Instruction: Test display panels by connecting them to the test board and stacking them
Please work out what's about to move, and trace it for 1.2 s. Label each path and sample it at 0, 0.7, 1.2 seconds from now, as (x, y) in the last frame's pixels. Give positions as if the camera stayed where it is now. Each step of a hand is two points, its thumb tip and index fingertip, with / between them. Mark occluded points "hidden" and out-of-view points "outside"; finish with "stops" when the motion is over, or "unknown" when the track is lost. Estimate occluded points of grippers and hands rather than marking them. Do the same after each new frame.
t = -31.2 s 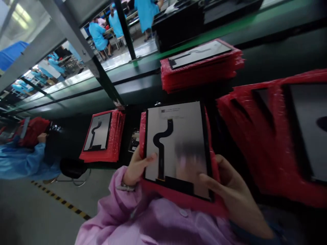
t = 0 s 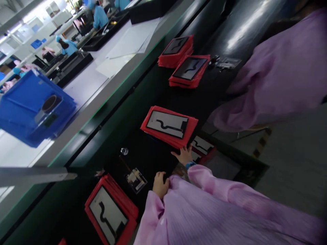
left hand: (167, 180)/(167, 174) (171, 176)/(168, 168) (160, 143)/(159, 143)
right hand: (171, 151)/(177, 144) (182, 145)/(184, 142) (194, 123)/(196, 120)

